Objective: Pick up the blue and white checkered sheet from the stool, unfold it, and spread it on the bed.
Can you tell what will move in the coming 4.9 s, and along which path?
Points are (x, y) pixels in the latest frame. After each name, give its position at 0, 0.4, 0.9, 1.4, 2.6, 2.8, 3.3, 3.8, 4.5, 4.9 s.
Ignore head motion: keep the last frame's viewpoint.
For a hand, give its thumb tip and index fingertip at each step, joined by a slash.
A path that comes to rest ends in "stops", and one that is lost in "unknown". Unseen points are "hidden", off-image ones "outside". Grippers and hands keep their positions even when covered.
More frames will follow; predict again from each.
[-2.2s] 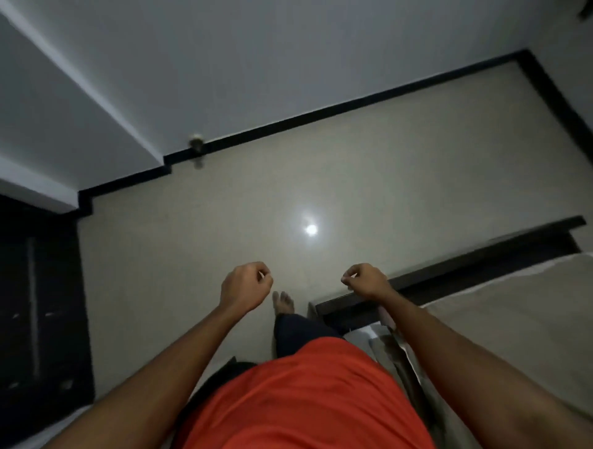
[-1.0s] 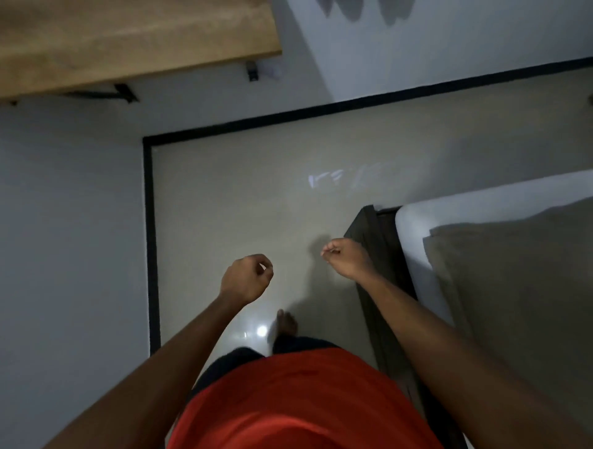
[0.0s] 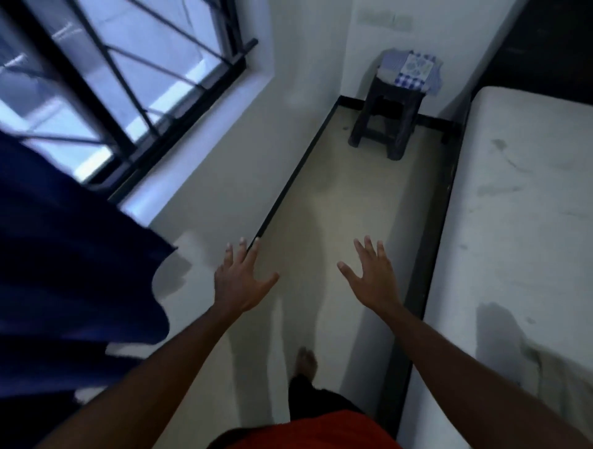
blue and white checkered sheet: (410, 71) (410, 71) (410, 71) (410, 71) (433, 56) (451, 54) (587, 43) outside outside (592, 132)
left hand: (278, 271)/(255, 237) (321, 153)/(307, 130) (373, 78)/(367, 80) (396, 51)/(395, 51) (431, 32)/(430, 38) (458, 24)/(455, 30) outside outside outside (546, 128)/(555, 138)
right hand: (342, 262)/(357, 239) (378, 149)/(390, 146) (423, 76)/(429, 85) (433, 53)/(441, 56) (450, 48)/(446, 48) (482, 38)/(478, 39) outside outside outside (574, 161)/(577, 164)

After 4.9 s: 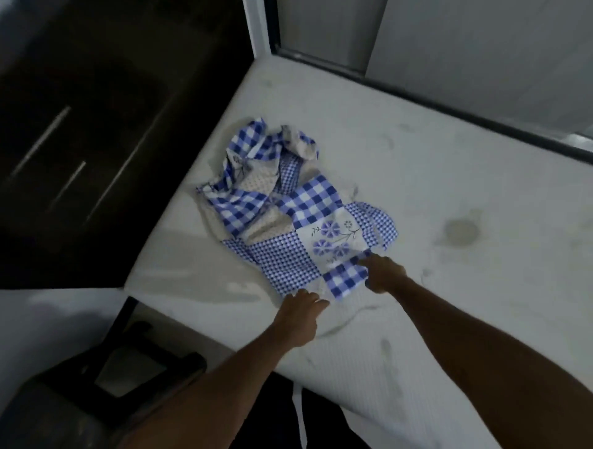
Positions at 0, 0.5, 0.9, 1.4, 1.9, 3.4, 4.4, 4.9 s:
blue and white checkered sheet: (292, 213) (294, 214) (292, 204) (295, 211) (306, 221) (336, 248) (312, 288) (309, 289)
left hand: (312, 316)/(326, 298) (276, 236)/(264, 215) (302, 223)/(291, 226) (322, 244)/(309, 246) (375, 247)/(365, 247) (372, 276)/(369, 264) (222, 366)/(225, 370) (258, 368)/(242, 355)
right hand: (365, 279)/(356, 262) (327, 235)/(336, 230) (335, 227)/(339, 231) (339, 221)/(334, 241) (387, 202)/(371, 206) (418, 293)/(432, 301) (291, 426)/(270, 404) (324, 362)/(324, 354)

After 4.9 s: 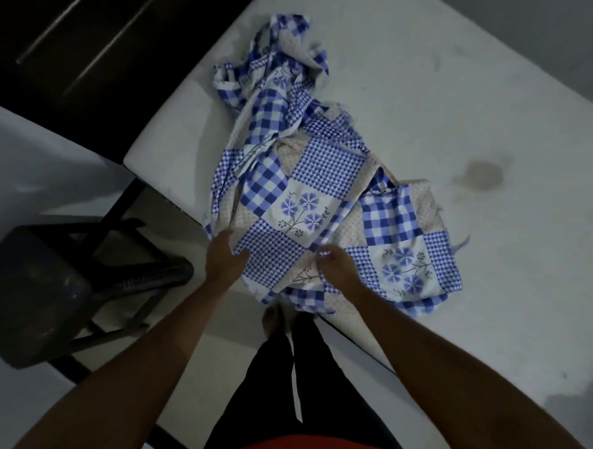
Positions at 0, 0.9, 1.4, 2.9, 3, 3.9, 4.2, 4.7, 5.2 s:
blue and white checkered sheet: (315, 190) (311, 196) (276, 206) (330, 115) (334, 117) (331, 158) (331, 150) (331, 162) (309, 143)
left hand: (248, 251)/(235, 238) (205, 189)/(196, 197) (133, 263)/(131, 259) (267, 256)/(264, 255) (275, 258)/(268, 251) (275, 300)/(254, 297) (270, 223)/(256, 206) (241, 148)/(240, 142) (182, 185)/(159, 173)
right hand: (315, 259)/(315, 254) (200, 239)/(199, 232) (287, 264)/(302, 254) unknown

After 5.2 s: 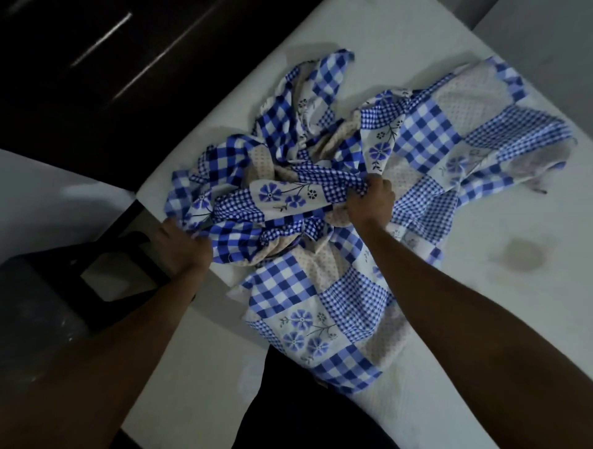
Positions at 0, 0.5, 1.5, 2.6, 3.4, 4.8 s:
blue and white checkered sheet: (343, 208) (332, 210) (331, 196) (353, 252) (368, 292) (398, 249)
left hand: (198, 239)/(174, 223) (218, 182)/(216, 176) (247, 252)/(246, 257) (308, 367)/(290, 373) outside/(414, 425) (449, 223)/(449, 195)
right hand: (352, 192)/(363, 184) (332, 111)/(335, 123) (319, 255)/(304, 229) (367, 322)/(373, 321) (489, 391)/(491, 389) (487, 220)/(508, 198)

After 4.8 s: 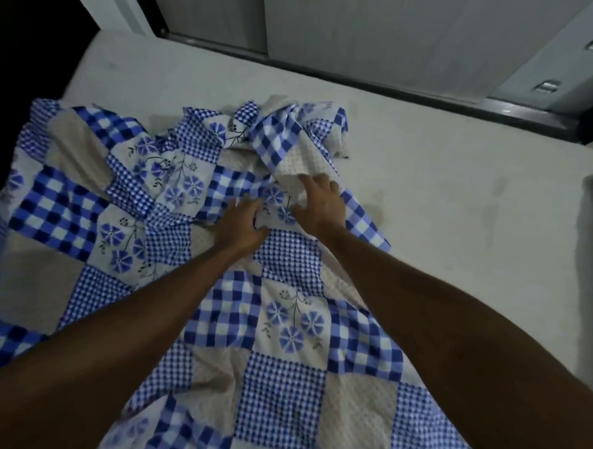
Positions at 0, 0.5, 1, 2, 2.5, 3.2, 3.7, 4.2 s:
blue and white checkered sheet: (227, 278) (270, 247) (296, 231) (313, 235) (276, 277) (289, 346) (333, 368) (415, 337)
left hand: (267, 226)/(257, 200) (299, 169)/(287, 142) (308, 135)/(297, 114) (303, 201)/(297, 180) outside/(294, 415) outside outside (572, 445)/(549, 427)
right hand: (294, 208)/(302, 178) (401, 135)/(392, 138) (464, 177)/(484, 181) (424, 262)/(441, 254) (438, 428)/(481, 444) outside outside/(511, 434) outside

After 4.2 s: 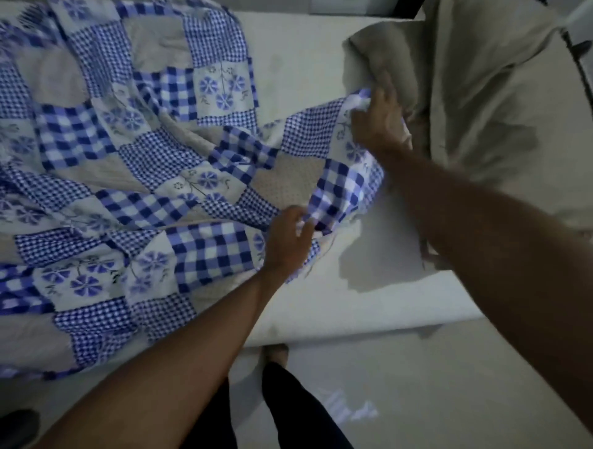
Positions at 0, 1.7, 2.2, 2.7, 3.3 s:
blue and white checkered sheet: (167, 181) (91, 220) (107, 206) (104, 206) (93, 177)
right hand: (360, 114)/(375, 94) (193, 170)/(192, 176) (156, 264)/(168, 263) (221, 156)/(237, 139) (110, 88)/(108, 92)

